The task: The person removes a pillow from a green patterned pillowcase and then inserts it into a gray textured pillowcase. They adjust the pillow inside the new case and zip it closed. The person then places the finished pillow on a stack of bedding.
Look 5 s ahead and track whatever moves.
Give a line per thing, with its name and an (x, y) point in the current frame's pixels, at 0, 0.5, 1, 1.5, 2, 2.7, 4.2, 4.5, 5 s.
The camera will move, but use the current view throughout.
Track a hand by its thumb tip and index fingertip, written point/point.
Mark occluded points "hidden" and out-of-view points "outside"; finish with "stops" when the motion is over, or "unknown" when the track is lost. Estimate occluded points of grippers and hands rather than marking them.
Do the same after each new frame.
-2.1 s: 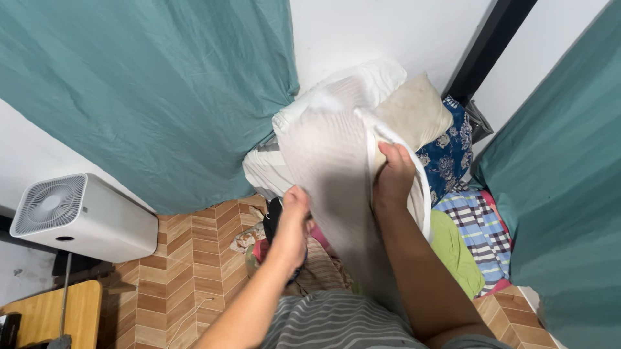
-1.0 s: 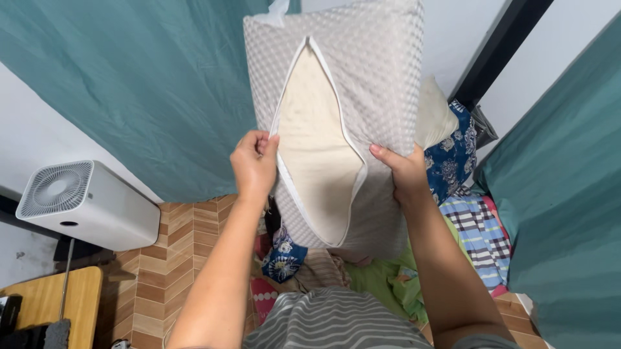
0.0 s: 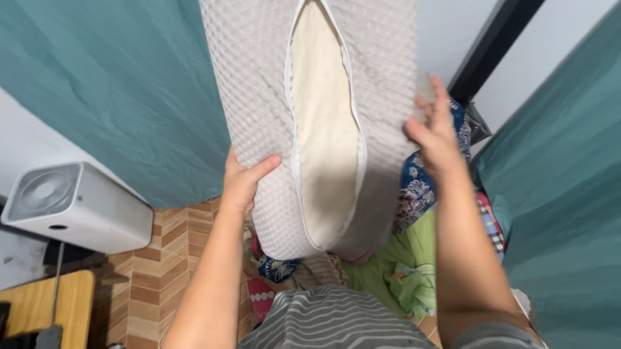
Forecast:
pillow in gray textured zip case: (315, 121) (328, 144) (330, 158) (316, 156) (309, 174) (320, 169) (323, 193) (312, 214) (307, 199)
left hand: (287, 162)/(262, 138) (291, 180)/(271, 145) (308, 172)/(281, 124) (310, 168)/(296, 142) (311, 172)/(292, 161) (193, 155)/(182, 163) (335, 194)/(305, 191) (313, 200)/(313, 202) (293, 194)/(300, 189)
right hand: (383, 135)/(403, 98) (387, 126)/(385, 113) (381, 145)/(384, 118) (358, 132)/(376, 97) (335, 157)/(325, 164) (429, 163)/(407, 146) (318, 177)/(327, 168) (315, 176)/(305, 177) (319, 199)/(317, 190)

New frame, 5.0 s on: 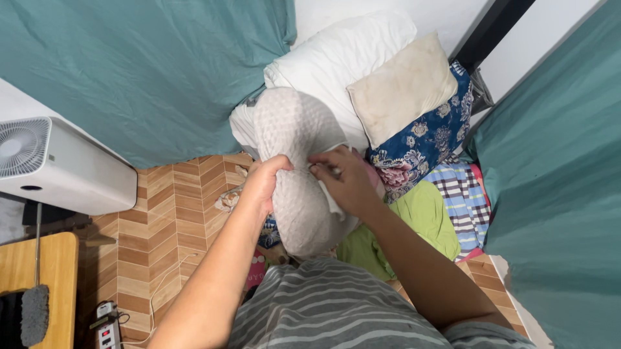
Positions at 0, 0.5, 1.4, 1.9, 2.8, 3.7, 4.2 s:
pillow in gray textured zip case: (303, 170) (298, 163) (299, 185) (300, 197) (294, 192) (287, 180) (260, 175)
left hand: (287, 163)/(296, 158) (278, 157)/(288, 149) (294, 191)/(275, 165) (310, 191)/(296, 168) (308, 168)/(307, 162) (271, 161)/(270, 154) (205, 152)/(208, 144)
right hand: (316, 170)/(314, 160) (331, 169)/(328, 153) (309, 189)/(307, 184) (318, 170)/(314, 172) (321, 161)/(322, 167) (329, 160)/(330, 165) (361, 167)/(363, 171)

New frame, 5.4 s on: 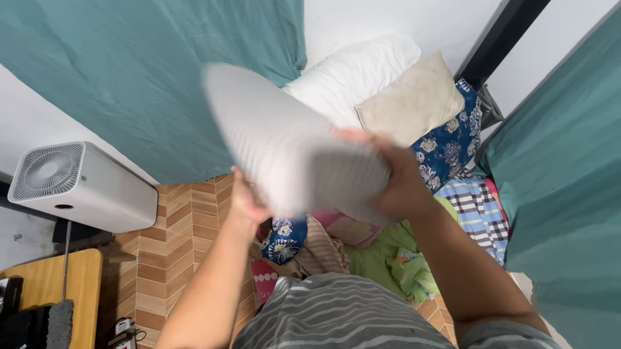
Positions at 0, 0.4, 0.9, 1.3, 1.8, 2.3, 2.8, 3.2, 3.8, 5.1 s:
pillow in gray textured zip case: (296, 145) (241, 150) (295, 161) (324, 142) (241, 145) (254, 152) (219, 210) (178, 194) (127, 171) hidden
left hand: (238, 157)/(260, 173) (241, 131)/(270, 122) (278, 145)/(299, 132) (264, 131)/(264, 123) (201, 154)/(218, 152) (121, 188)/(136, 185) (103, 233)/(125, 225) (146, 215)/(153, 223) (113, 194)/(107, 209) (263, 242)/(264, 243)
right hand: (355, 191)/(348, 152) (354, 228)/(353, 176) (334, 138)/(349, 103) (379, 127)/(375, 117) (333, 180)/(330, 178) (356, 167)/(349, 159) (299, 189)/(294, 189) (245, 187)/(243, 183) (181, 159)/(193, 151) (320, 221)/(323, 224)

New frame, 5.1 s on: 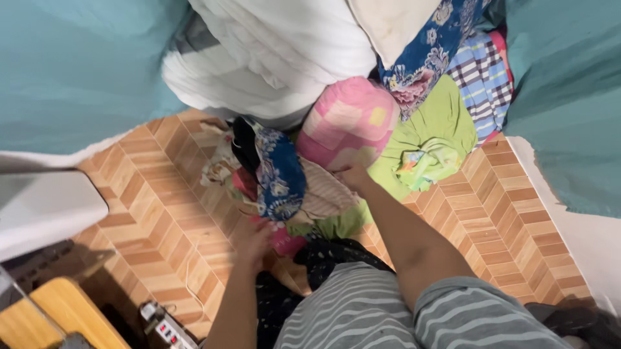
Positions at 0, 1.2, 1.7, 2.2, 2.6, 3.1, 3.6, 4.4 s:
blue floral cloth: (279, 174) (265, 141) (342, 223) (285, 232) (244, 229) (239, 212) (297, 226) hidden
black garment with white trim: (244, 143) (244, 143) (244, 143) (244, 143) (248, 133) (246, 137) (410, 190) (418, 347)
left hand: (271, 223)/(270, 218) (281, 230)/(266, 221) (310, 238)/(315, 231) (272, 262)/(275, 256) (249, 258)/(253, 257) (268, 220)/(271, 217) (336, 223)/(300, 191) (343, 238)/(343, 231)
right hand: (333, 171)/(335, 170) (289, 158)/(283, 154) (365, 194)/(351, 196) (327, 181)/(329, 178) (284, 178)/(281, 163) (327, 106)/(318, 88) (447, 146)/(444, 123) (420, 193)/(410, 160)

